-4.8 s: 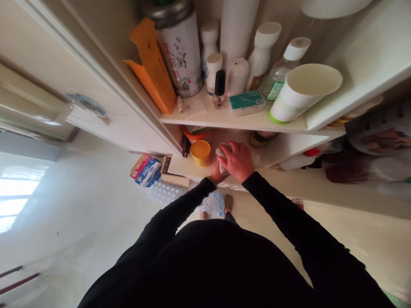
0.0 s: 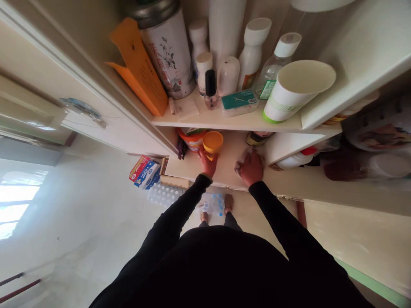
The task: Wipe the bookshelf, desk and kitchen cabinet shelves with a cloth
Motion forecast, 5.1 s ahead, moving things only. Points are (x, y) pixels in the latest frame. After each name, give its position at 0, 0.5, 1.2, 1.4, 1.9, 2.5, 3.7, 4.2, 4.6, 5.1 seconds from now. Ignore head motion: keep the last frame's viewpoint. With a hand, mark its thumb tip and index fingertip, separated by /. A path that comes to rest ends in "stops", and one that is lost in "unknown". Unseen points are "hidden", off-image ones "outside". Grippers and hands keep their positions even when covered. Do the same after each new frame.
grey cleaning cloth: (240, 165) (239, 177) (278, 187) (264, 172) (246, 161) (248, 170) (255, 179) (259, 181) (238, 165) (253, 170)
black-lidded jar with pink label: (260, 135) (258, 138) (251, 150) (241, 166) (240, 167) (217, 166) (211, 163) stops
black-lidded jar with yellow label: (254, 140) (254, 140) (254, 140) (254, 140) (254, 140) (254, 140) (256, 141) (247, 149) (234, 173) (234, 176)
left hand: (217, 155)/(203, 146) (266, 146)/(253, 132) (266, 149)/(253, 134) (249, 174)/(239, 156) (247, 177)/(239, 158) (227, 174)/(213, 158) (265, 144)/(256, 135) (256, 156)/(244, 141) (248, 173)/(242, 164) (241, 186)/(231, 166)
right hand: (239, 164)/(245, 152) (238, 172)/(237, 165) (283, 188)/(285, 176) (270, 173)/(270, 161) (249, 153)/(250, 153) (247, 171)/(247, 162) (240, 175)/(238, 169) (265, 181)/(261, 173) (238, 162)/(243, 155) (249, 165)/(250, 157)

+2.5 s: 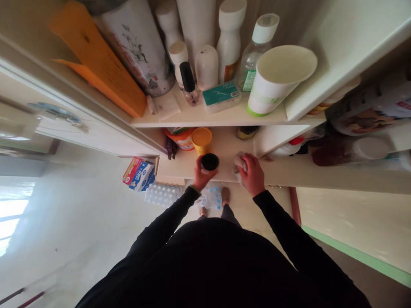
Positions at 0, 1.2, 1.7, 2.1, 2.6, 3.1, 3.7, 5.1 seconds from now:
grey cleaning cloth: (240, 164) (248, 173) (251, 174) (230, 160) (245, 164) (220, 143) (230, 145) (236, 139)
black-lidded jar with yellow label: (247, 133) (246, 134) (238, 143) (227, 168) (227, 171) (231, 173) stops
left hand: (219, 170)/(204, 155) (254, 137)/(245, 128) (247, 149)/(234, 135) (241, 167)/(234, 159) (234, 180)/(223, 162) stops
right hand: (239, 165)/(238, 157) (232, 170)/(231, 163) (257, 174)/(253, 166) (229, 157)/(233, 150) (240, 159)/(241, 150) (220, 147)/(215, 138) (227, 150)/(229, 137) (234, 134)/(243, 131)

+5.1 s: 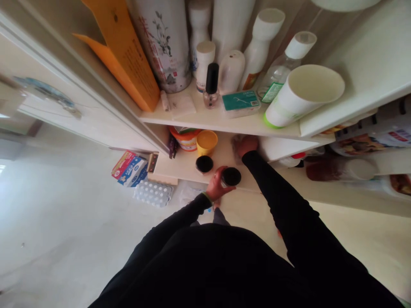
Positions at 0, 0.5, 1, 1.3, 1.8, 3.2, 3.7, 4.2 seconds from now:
grey cleaning cloth: (238, 145) (255, 198) (240, 179) (230, 167) (223, 145) (243, 176) (291, 185) (234, 172)
black-lidded jar with yellow label: (230, 177) (230, 176) (222, 185) (216, 194) (220, 190) (244, 147) (249, 139) (253, 143)
left hand: (235, 189)/(227, 168) (234, 187)/(226, 166) (227, 195)/(219, 174) (222, 205)/(215, 181) (227, 201)/(218, 178) (253, 155)/(240, 137) (264, 138)/(251, 129) (241, 172)/(233, 156)
right hand: (236, 140)/(244, 138) (256, 194)/(258, 184) unknown

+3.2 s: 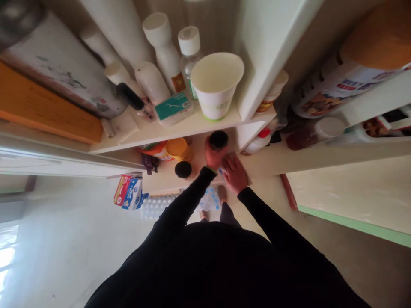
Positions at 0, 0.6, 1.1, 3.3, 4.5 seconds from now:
grey cleaning cloth: (228, 169) (276, 162) (218, 168) (225, 168) (222, 168)
tall yellow canister: (179, 149) (179, 149) (179, 149) (179, 149) (200, 141)
black-lidded jar with pink label: (184, 169) (184, 169) (184, 169) (221, 132) hidden
black-lidded jar with yellow label: (218, 141) (221, 133) stops
left hand: (229, 146)/(212, 133) (234, 127)/(220, 122) (218, 168)/(206, 155) (230, 134)/(215, 126) (207, 134)/(194, 130)
right hand: (223, 171)/(220, 160) (275, 170)/(272, 159) (212, 177)/(208, 167) (220, 175)/(215, 167) (220, 176)/(215, 167)

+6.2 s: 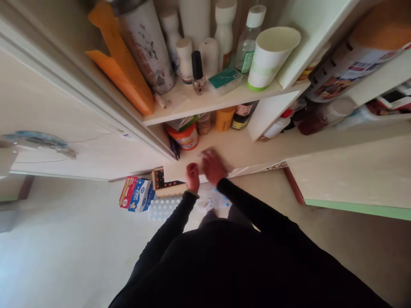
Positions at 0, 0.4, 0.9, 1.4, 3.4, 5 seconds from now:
grey cleaning cloth: (207, 160) (215, 152) (266, 150) (273, 153) (251, 144) (256, 149)
left hand: (192, 164)/(191, 164) (221, 157)/(212, 149) (280, 160)/(263, 148) (282, 164)/(265, 152) (257, 150)/(239, 145) (269, 156)/(245, 150)
right hand: (200, 169)/(196, 160) (212, 162)/(207, 150) (266, 161)/(257, 154) (271, 169)/(259, 158) unknown

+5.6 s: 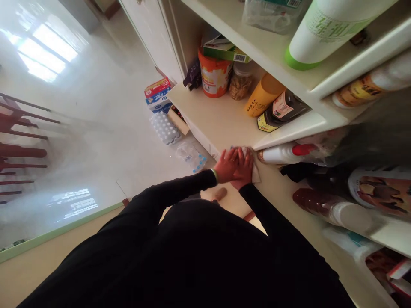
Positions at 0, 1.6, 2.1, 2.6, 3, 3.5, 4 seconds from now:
grey cleaning cloth: (249, 164) (229, 147) (188, 110) (176, 94) (176, 111) (196, 119) (173, 94)
left hand: (241, 176)/(242, 155) (243, 164)/(238, 146) (196, 117)/(191, 106) (176, 95)/(174, 89) (184, 116)/(178, 107) (210, 126)/(206, 115) (183, 97)/(182, 89)
right hand: (229, 166)/(233, 150) (227, 164)/(227, 147) (190, 125)/(183, 110) (171, 106)/(168, 93) (179, 122)/(172, 112) (196, 130)/(191, 118) (175, 103)/(177, 93)

